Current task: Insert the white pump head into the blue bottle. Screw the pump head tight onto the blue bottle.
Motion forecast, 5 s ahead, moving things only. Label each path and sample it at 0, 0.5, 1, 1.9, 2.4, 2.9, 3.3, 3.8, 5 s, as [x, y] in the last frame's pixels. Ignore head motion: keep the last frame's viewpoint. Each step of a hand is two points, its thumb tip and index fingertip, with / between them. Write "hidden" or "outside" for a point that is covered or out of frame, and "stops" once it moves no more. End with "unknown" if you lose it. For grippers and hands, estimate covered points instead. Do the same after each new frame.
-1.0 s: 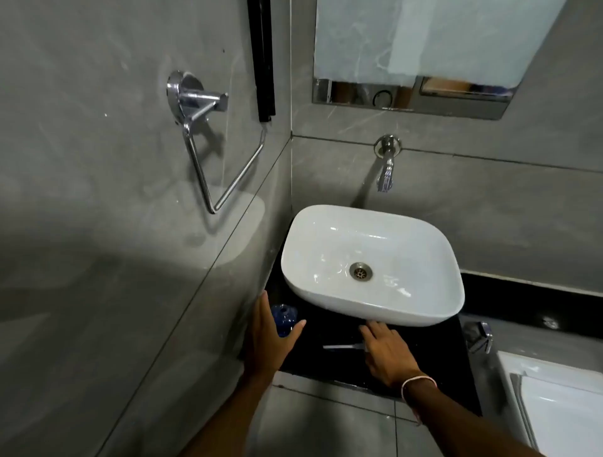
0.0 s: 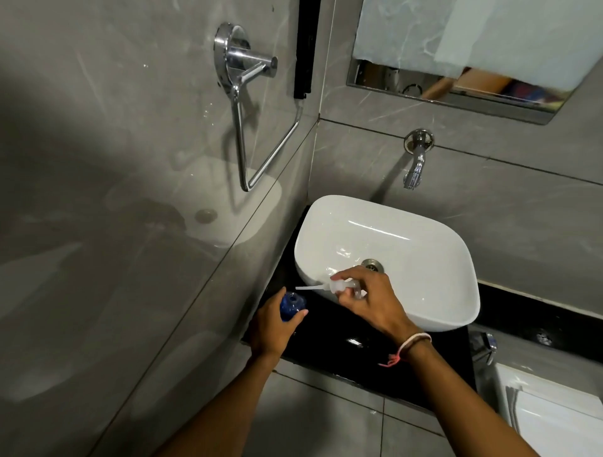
white pump head with tube: [339, 285] [327, 278] [292, 293] [292, 296] [291, 295] [297, 297] [300, 296] stops
left hand: [308, 312]/[285, 290] [308, 312]/[283, 289] [305, 310]/[283, 288] [299, 319]/[281, 291] stops
right hand: [344, 291]/[334, 280] [327, 284]/[318, 273] [297, 297]/[286, 289] [291, 308]/[297, 280] [288, 303]/[289, 284] [290, 308]/[298, 297] [294, 308]/[301, 298] [296, 306]/[306, 297] [298, 303]/[294, 289]

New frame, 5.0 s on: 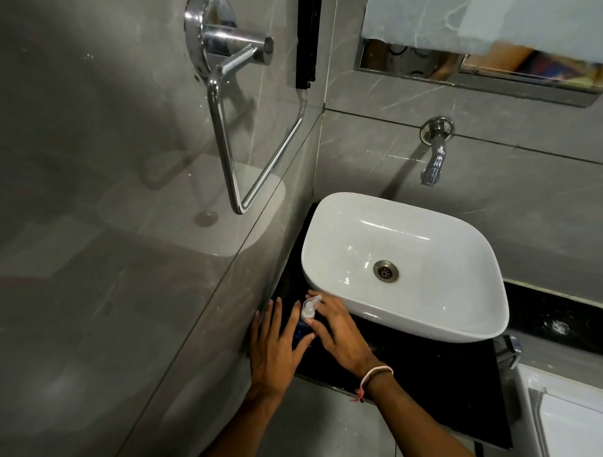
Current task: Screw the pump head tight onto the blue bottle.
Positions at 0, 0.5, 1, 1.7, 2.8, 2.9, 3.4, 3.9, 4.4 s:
blue bottle: [301, 331] [303, 331] [302, 330] [307, 325] [306, 324] [306, 324] [303, 323] [291, 319] [286, 323]
white pump head with tube: [310, 307] [310, 308] [310, 307] [313, 309] [313, 309] [314, 309] [306, 304] [294, 300] [295, 301]
left hand: [312, 335]/[294, 308] [311, 333]/[294, 309] [310, 331]/[293, 307] [329, 335]/[296, 303] [330, 331]/[300, 304] [331, 333]/[296, 302] [300, 349]/[292, 313] [295, 343]/[283, 311] [295, 343]/[282, 308]
right hand: [307, 317]/[302, 301] [303, 317]/[306, 306] [305, 314]/[306, 309] [322, 310]/[308, 292] [318, 312]/[317, 304] [322, 311]/[321, 302] [335, 356]/[316, 346] [306, 329]/[311, 307] [288, 309]/[295, 308]

